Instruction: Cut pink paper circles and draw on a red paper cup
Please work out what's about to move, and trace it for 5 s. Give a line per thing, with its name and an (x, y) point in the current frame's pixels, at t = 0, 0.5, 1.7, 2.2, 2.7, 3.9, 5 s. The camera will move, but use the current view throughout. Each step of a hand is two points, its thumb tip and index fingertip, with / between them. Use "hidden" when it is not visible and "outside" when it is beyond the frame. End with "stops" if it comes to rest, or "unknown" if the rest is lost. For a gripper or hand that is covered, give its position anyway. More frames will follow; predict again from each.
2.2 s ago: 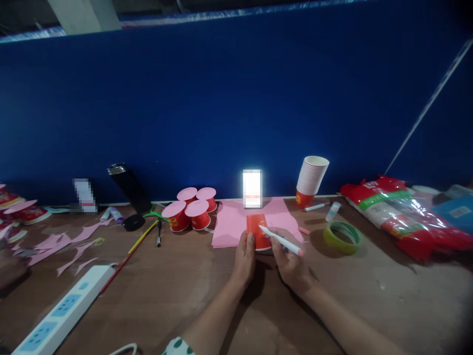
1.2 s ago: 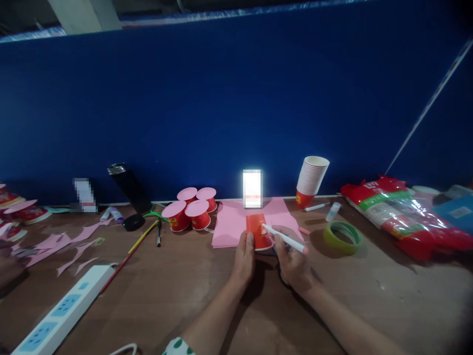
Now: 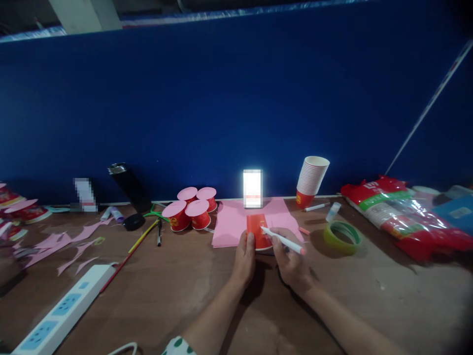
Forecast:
red paper cup: (257, 232) (257, 231) (257, 231) (255, 229) (250, 227) stops
left hand: (251, 232)/(260, 232) (252, 233)/(260, 234) (252, 232)/(260, 231) (247, 231)/(255, 230) (240, 229)/(250, 225) (238, 227)/(252, 225) (237, 227)/(252, 226)

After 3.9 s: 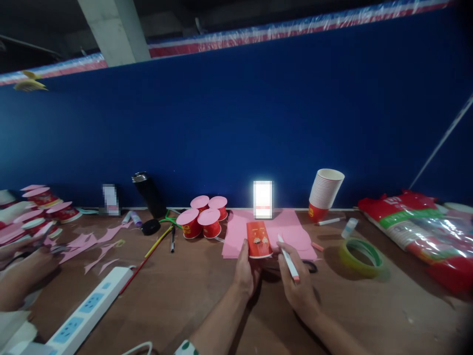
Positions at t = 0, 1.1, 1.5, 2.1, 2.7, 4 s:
red paper cup: (258, 239) (259, 237) (260, 235) (262, 232) (262, 234) (268, 236)
left hand: (249, 238)/(263, 237) (247, 239)/(263, 239) (266, 248)/(261, 237) unknown
right hand: (281, 257)/(277, 245) (281, 259)/(277, 245) (283, 257)/(279, 244) (282, 257)/(278, 246) (281, 260)/(275, 247) (284, 261)/(275, 254)

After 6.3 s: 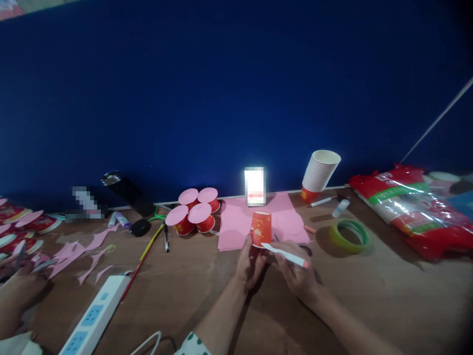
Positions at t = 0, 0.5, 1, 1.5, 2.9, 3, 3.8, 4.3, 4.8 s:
white marker with pink end: (285, 254) (285, 255) (288, 253) (287, 253) (292, 251) stops
right hand: (279, 253)/(270, 250) (278, 253)/(270, 253) (281, 251)/(273, 250) (282, 251)/(273, 252) (286, 248)/(278, 252) (285, 248)/(277, 252) (287, 247)/(278, 252) stops

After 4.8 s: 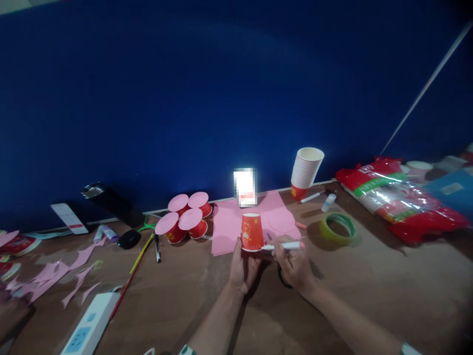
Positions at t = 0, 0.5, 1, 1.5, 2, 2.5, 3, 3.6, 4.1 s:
red paper cup: (252, 232) (252, 233) (252, 232) (256, 237) (262, 235) (265, 232) (265, 232) (254, 228) (255, 229)
white marker with pink end: (283, 246) (286, 245) (283, 245) (282, 238) (282, 236) (286, 236) (284, 238) (297, 243) (282, 255)
left hand: (242, 237)/(253, 229) (242, 237)/(253, 231) (241, 237)/(252, 230) (242, 238)/(263, 239) (243, 239)/(267, 236) (258, 249)/(252, 229) (253, 243)/(261, 232) (245, 237)/(253, 233) (246, 240)/(253, 234)
right hand: (277, 243)/(269, 250) (280, 242)/(272, 249) (279, 242)/(273, 253) (270, 241)/(273, 224) (269, 241)/(273, 225) (271, 236)/(277, 222) (271, 238)/(275, 224) (288, 240)/(280, 233) (276, 251)/(270, 253)

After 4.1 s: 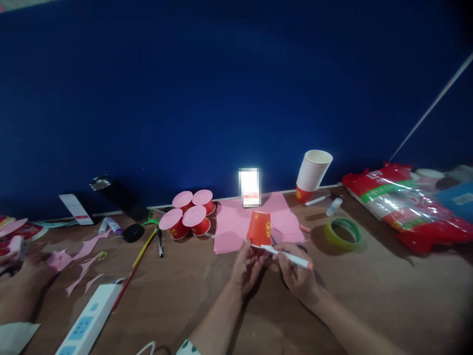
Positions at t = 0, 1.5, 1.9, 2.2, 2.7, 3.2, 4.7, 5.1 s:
right hand: (280, 252)/(274, 254) (281, 250)/(275, 254) (283, 248)/(277, 254) (283, 249)/(277, 254) (284, 249)/(279, 256) (286, 247)/(281, 254) stops

